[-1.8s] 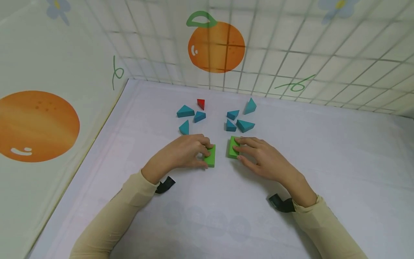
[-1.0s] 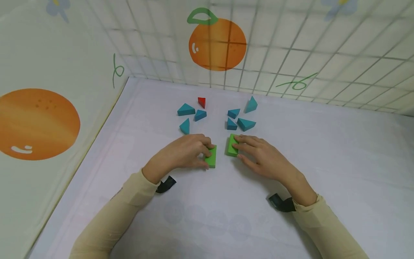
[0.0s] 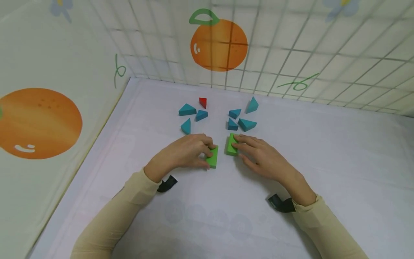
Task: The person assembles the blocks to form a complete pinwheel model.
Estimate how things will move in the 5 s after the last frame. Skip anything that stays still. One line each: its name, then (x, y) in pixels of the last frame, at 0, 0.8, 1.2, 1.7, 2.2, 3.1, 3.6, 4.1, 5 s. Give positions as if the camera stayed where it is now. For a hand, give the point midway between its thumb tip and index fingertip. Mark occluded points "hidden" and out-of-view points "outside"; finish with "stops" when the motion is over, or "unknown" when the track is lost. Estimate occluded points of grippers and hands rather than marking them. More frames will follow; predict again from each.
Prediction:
green rectangular block: (232, 145) (230, 144) (229, 143) (224, 141) (225, 140) (220, 138) (216, 136) stops
right hand: (235, 151) (233, 150) (232, 150) (228, 147) (227, 145) (223, 145) (219, 144) stops

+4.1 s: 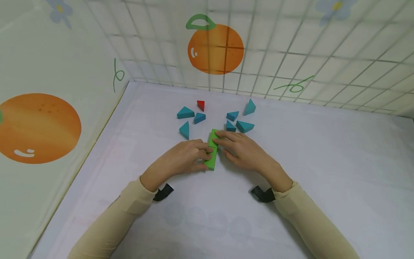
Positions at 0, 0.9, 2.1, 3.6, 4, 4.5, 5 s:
right hand: (217, 146) (217, 146) (217, 146) (228, 134) (226, 136) stops

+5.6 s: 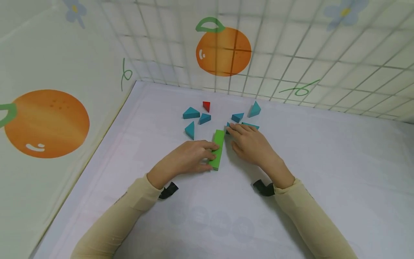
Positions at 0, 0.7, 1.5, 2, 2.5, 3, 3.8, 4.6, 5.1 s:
small blue triangular block: (229, 128) (225, 125) (224, 125) (222, 124) (222, 125) (221, 124) stops
right hand: (228, 135) (223, 133) (221, 133) (220, 133) (221, 133) (220, 133) stops

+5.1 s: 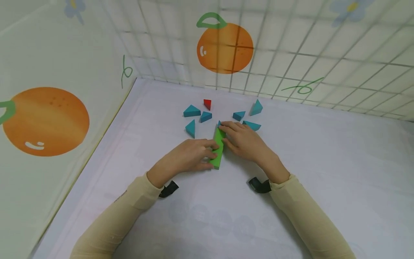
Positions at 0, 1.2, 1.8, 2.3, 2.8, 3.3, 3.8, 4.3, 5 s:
large teal triangular block: (252, 126) (248, 124) (249, 126) (240, 125) (237, 125) (235, 124) (234, 123) (232, 123) (230, 123)
right hand: (219, 134) (237, 132) (246, 134) (240, 134) (237, 134) (236, 133) (234, 133) (231, 131) (228, 130)

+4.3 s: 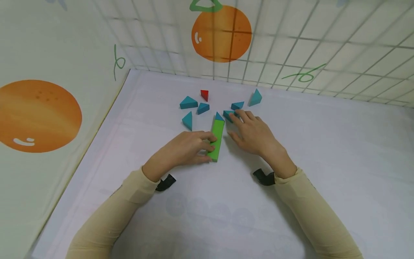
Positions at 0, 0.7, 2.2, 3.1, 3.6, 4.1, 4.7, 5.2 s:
right hand: (229, 123) (226, 122) (222, 124) (219, 126) (219, 127) (219, 127) (230, 119) (238, 114)

